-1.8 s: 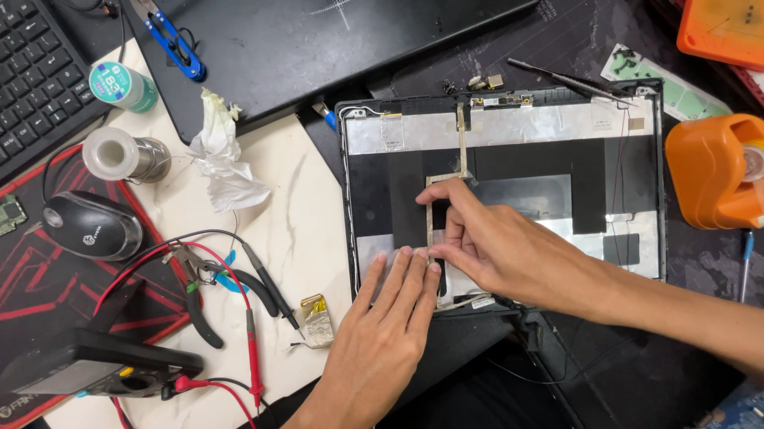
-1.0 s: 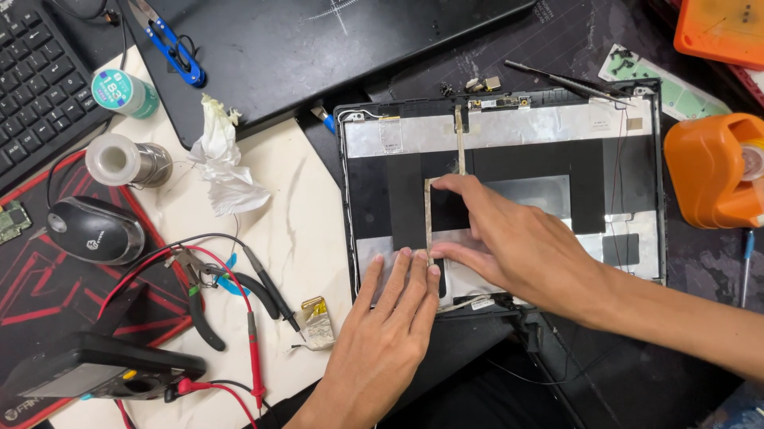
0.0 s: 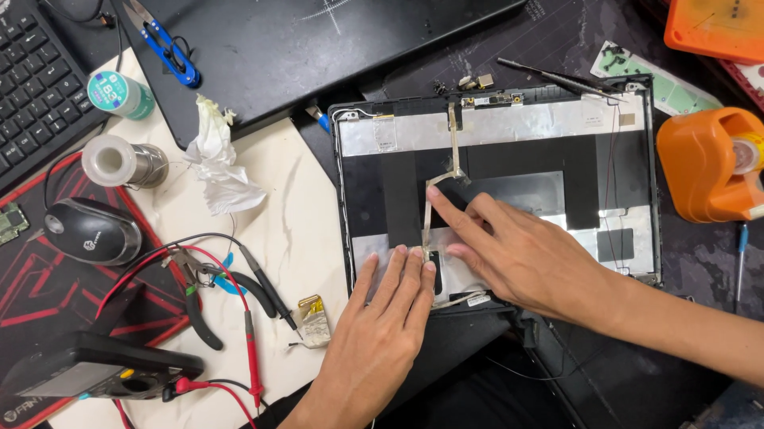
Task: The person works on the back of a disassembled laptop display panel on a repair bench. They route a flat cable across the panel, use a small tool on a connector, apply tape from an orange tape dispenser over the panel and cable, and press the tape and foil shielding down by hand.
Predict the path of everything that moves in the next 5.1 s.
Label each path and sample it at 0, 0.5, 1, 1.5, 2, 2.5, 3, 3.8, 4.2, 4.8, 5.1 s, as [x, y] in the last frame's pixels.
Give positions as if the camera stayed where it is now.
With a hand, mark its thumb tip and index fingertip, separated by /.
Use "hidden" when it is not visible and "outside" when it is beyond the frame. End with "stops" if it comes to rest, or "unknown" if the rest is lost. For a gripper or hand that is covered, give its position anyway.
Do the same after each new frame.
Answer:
grey display cable with gold connector: [313, 322] [313, 322] [313, 322] [313, 322] [313, 322] [315, 316] [321, 291] [373, 236] [419, 212] [528, 207] [541, 221]
left hand: [411, 315]/[424, 261] [412, 317]/[424, 263] [414, 318]/[425, 263] [404, 320]/[422, 264] [398, 335]/[397, 304] [381, 338]/[403, 303] [407, 330]/[408, 305] [444, 329]/[420, 311] [433, 327]/[420, 310] [408, 325]/[418, 297] [410, 314]/[433, 279]
right hand: [451, 255]/[434, 189] [447, 223]/[422, 166] [452, 232]/[433, 182] [445, 249]/[449, 188] [492, 311]/[491, 281] [488, 314]/[481, 292] [471, 326]/[466, 306] [444, 311]/[448, 296] [450, 310]/[457, 298] [522, 247]/[498, 265] [533, 258]/[508, 266]

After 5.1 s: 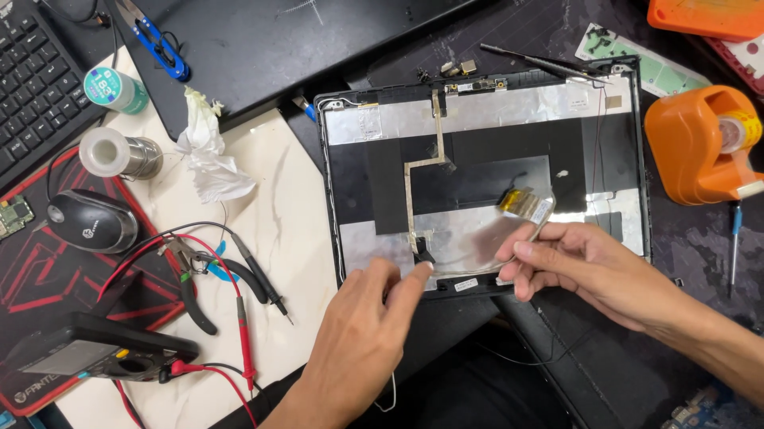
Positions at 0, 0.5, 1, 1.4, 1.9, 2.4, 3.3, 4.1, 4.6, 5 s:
grey display cable with gold connector: [524, 205] [535, 205] [517, 208] [524, 239] hidden hidden hidden [524, 243] stops
left hand: [401, 301]/[423, 266] [393, 324]/[417, 280] [402, 341]/[420, 301] [386, 333]/[393, 301] [395, 325]/[409, 279] [395, 324]/[409, 283] stops
right hand: [525, 246]/[501, 256] [532, 251]/[509, 262] [496, 298]/[463, 265] [497, 313]/[454, 287] [480, 295]/[443, 270] [428, 277]/[430, 256] [422, 265]/[430, 255] [454, 288]/[426, 258] [427, 284]/[433, 266] [423, 267]/[425, 254]

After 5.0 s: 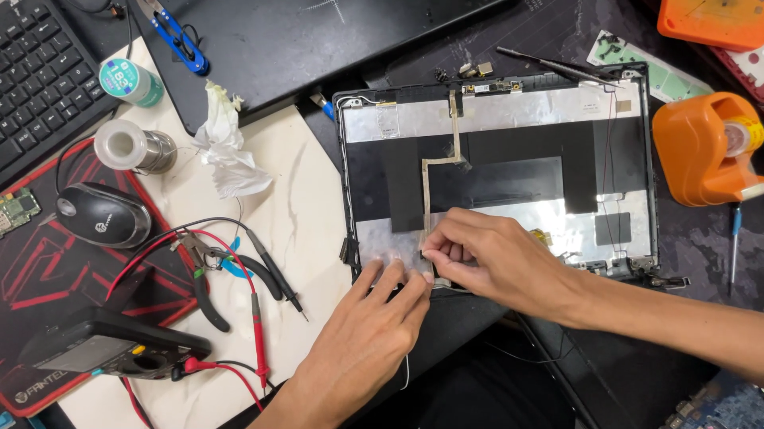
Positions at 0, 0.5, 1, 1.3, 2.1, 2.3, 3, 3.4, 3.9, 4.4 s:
small black tape patch: [424, 254] [424, 255] [425, 252] [424, 250] [424, 248] [424, 246] [426, 242] [435, 212] [506, 118] [548, 121]
left hand: [405, 323]/[421, 283] [411, 334]/[419, 287] [407, 327]/[420, 285] [406, 329]/[419, 287] [406, 328]/[419, 286] [404, 328]/[419, 285] [403, 326]/[418, 283] [408, 333]/[424, 288] [407, 328]/[437, 284] [410, 332]/[437, 297]
right hand: [433, 263]/[434, 251] [429, 258]/[431, 255] [431, 255]/[433, 249] [429, 250]/[432, 245] [429, 246]/[433, 239] [427, 243]/[433, 238] [430, 235]/[434, 231] [441, 206]/[442, 211] [518, 122]/[522, 122] [572, 134]/[571, 116]

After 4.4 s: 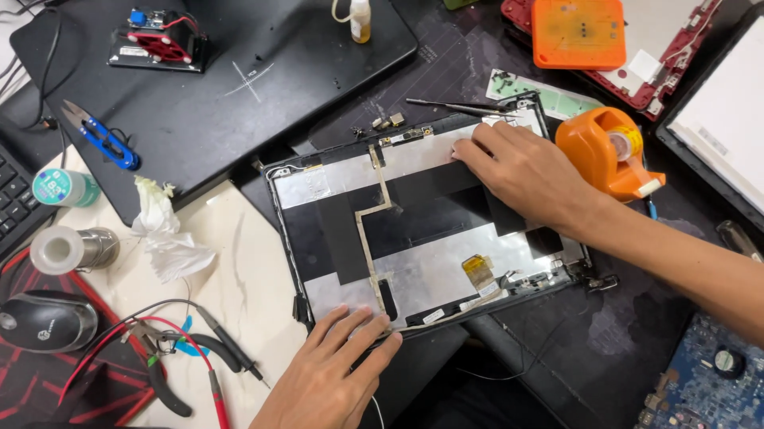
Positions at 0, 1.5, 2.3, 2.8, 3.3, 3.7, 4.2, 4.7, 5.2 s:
strip of clear tape: hidden [674, 202] [674, 217] [552, 246] [377, 287] [366, 289] stops
left hand: [376, 378]/[393, 338] [647, 219]/[664, 117] [640, 214]/[648, 111] [423, 276]/[414, 231] [390, 355]/[374, 315] [383, 361]/[377, 322] [378, 359]/[380, 325] [381, 352]/[379, 322] [384, 347]/[379, 323]
right hand: [473, 165]/[467, 150] [677, 191]/[668, 203] [686, 223]/[692, 219] [574, 246]/[560, 240] [399, 308]/[361, 273] [381, 308]/[358, 275] [377, 303]/[364, 272] stops

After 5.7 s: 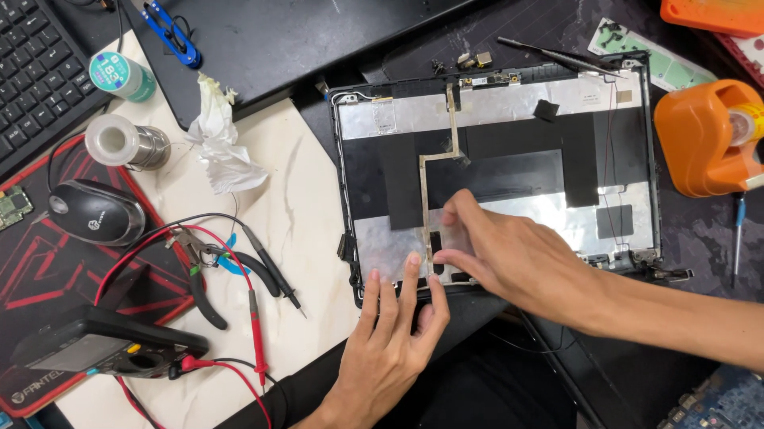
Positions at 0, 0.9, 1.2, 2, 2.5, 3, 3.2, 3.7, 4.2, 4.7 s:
strip of clear tape: hidden hidden hidden hidden outside outside outside [606, 180] [413, 139] [401, 145]
left hand: [420, 306]/[427, 279] [435, 293]/[434, 254] [437, 246]/[436, 197] [729, 250]/outside [756, 236]/outside [762, 231]/outside [748, 224]/outside [524, 256]/[531, 198] [451, 228]/[422, 173] [449, 228]/[421, 173]
right hand: [440, 260]/[452, 221] [474, 271]/[446, 219] [589, 249]/[577, 187] outside outside outside outside [636, 205]/[609, 162] [450, 146]/[385, 131] [437, 146]/[375, 138]

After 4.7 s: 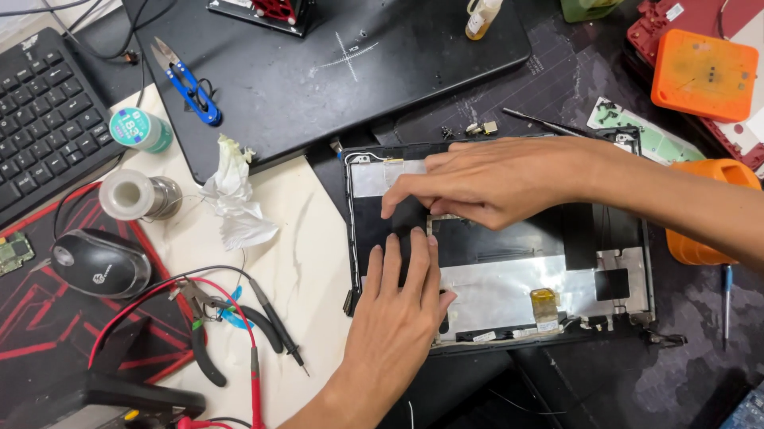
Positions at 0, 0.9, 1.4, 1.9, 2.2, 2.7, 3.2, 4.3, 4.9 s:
black laptop lid with foil lining: [498, 240] [498, 240] [498, 240] [498, 240] [498, 240] [498, 240] [498, 240] [505, 267] [503, 291]
strip of clear tape: [408, 214] [410, 215] [412, 203] [421, 148] [424, 172] [435, 209] [441, 219] hidden hidden
left hand: [452, 293]/[426, 240] [457, 293]/[437, 247] [456, 293]/[436, 246] [454, 292]/[437, 260] [455, 292]/[438, 252] [456, 291]/[435, 240] [457, 294]/[438, 241] [449, 324]/[429, 275] [430, 331]/[414, 288]
right hand: [443, 217]/[384, 207] [443, 224]/[385, 219] [437, 216]/[395, 195] [433, 174]/[423, 134] [432, 210]/[425, 147] [439, 231]/[437, 185] [495, 257]/[452, 226] [643, 284]/[639, 242] [549, 183]/[545, 149]

